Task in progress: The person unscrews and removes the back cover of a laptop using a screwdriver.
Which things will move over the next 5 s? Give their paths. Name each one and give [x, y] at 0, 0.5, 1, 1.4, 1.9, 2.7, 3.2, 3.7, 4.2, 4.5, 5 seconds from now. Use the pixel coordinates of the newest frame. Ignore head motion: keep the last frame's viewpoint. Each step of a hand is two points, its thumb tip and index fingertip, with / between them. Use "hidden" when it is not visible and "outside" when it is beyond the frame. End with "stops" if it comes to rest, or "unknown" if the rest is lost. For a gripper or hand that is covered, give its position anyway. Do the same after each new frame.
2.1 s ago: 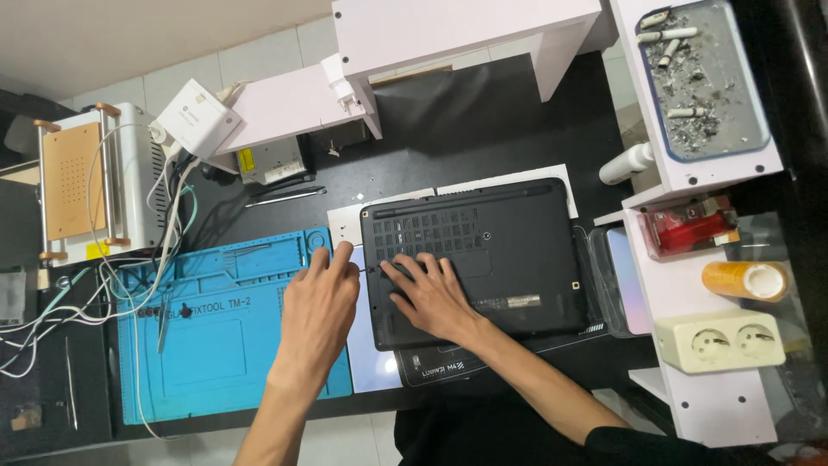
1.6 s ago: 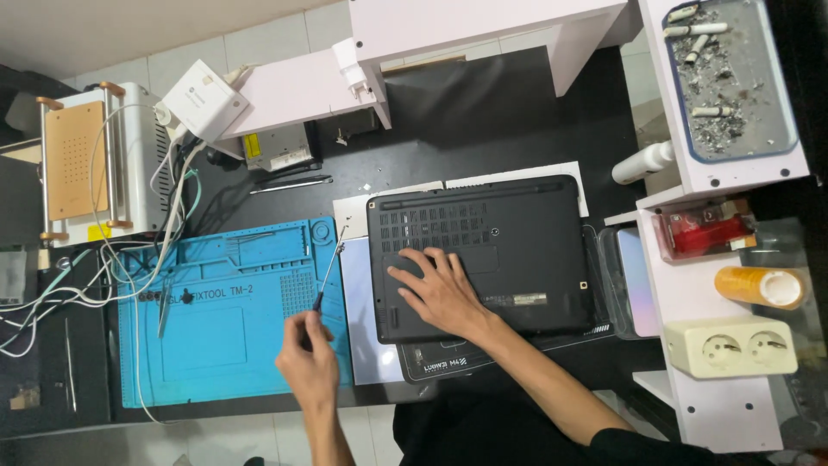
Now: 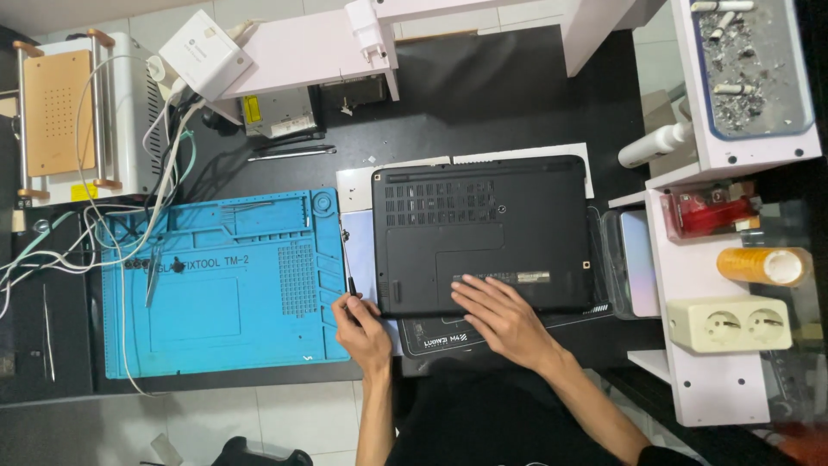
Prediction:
dark blue-handled screwdriver: [351, 282] [347, 284] [360, 281] [309, 330] [401, 316] [473, 334] [489, 328] [388, 273] [374, 279] [366, 284] [367, 280]
left hand: [353, 297]/[358, 297] [350, 300]/[356, 298] [353, 298]/[355, 296] [296, 331]/[293, 327] [380, 315]/[380, 312] [457, 340]/[456, 329] [463, 334]/[470, 329] [373, 295]/[369, 285] [374, 310]/[372, 292] [374, 312]/[370, 296] [378, 301]/[367, 283]
right hand: [469, 319]/[454, 298] [428, 324]/[415, 274] [410, 326]/[389, 281] [428, 326]/[410, 279] [508, 323]/[520, 267] [541, 316]/[567, 264] [550, 316]/[572, 266] [581, 304]/[603, 278] [578, 279]/[598, 251] [574, 270]/[589, 244] [573, 255]/[591, 225]

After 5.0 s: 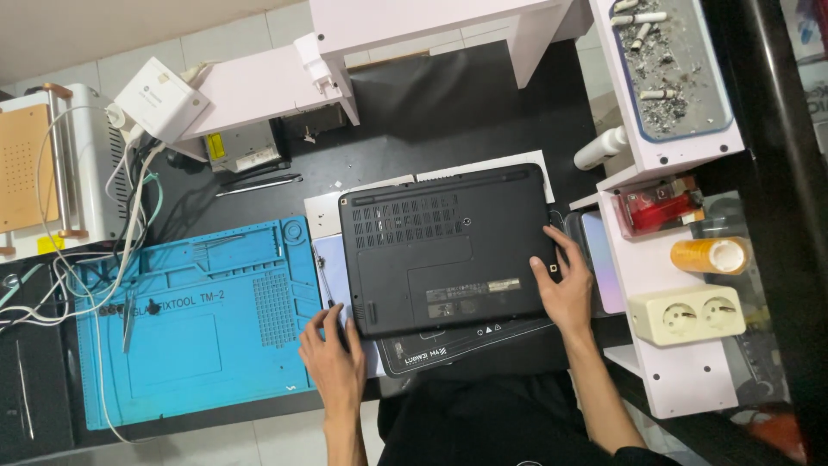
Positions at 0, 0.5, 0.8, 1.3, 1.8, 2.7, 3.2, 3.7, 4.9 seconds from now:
black laptop: [449, 251] [449, 249] [448, 247] [445, 244] [438, 246] [433, 302] [442, 255] [453, 188] [445, 168]
left hand: [350, 323]/[338, 307] [381, 293]/[352, 271] [383, 287]/[349, 264] [374, 284]/[341, 269] [341, 290]/[318, 270] [334, 332]/[323, 314] [365, 275]/[333, 255] [374, 204]/[341, 191] [370, 175]/[348, 181]
right hand: [534, 260]/[547, 230] [532, 257]/[547, 223] [529, 253]/[544, 214] [536, 252]/[557, 211] [545, 249]/[564, 222] [526, 288]/[539, 241] [520, 247]/[547, 197] [520, 178]/[561, 135] [511, 154]/[544, 118]

